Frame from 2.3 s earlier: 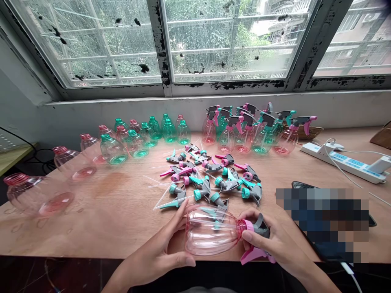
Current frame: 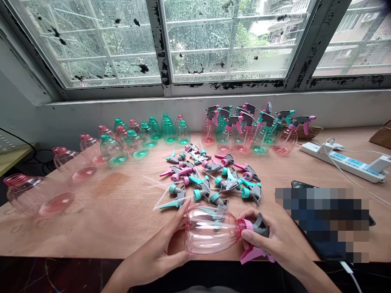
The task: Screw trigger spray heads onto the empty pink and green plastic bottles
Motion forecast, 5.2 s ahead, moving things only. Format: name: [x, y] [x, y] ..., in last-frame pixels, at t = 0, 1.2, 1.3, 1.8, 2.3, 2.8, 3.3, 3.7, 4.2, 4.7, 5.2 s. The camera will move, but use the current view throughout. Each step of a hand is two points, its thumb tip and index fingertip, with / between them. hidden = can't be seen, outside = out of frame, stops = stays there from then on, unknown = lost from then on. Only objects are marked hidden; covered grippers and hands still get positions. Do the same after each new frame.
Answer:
left hand: [193, 253]/[188, 199] [193, 259]/[187, 200] [194, 262]/[188, 202] [194, 261]/[192, 206] [193, 262]/[191, 205] unknown

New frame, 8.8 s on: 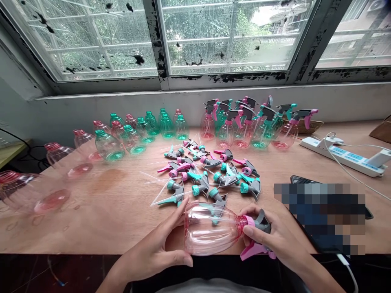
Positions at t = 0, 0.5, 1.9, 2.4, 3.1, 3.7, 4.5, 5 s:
left hand: [192, 263]/[190, 200] [188, 244]/[188, 198] [190, 255]/[189, 199] [190, 256]/[191, 202] [188, 249]/[189, 201] [189, 250]/[189, 201] [190, 257]/[191, 202] [190, 257]/[190, 201]

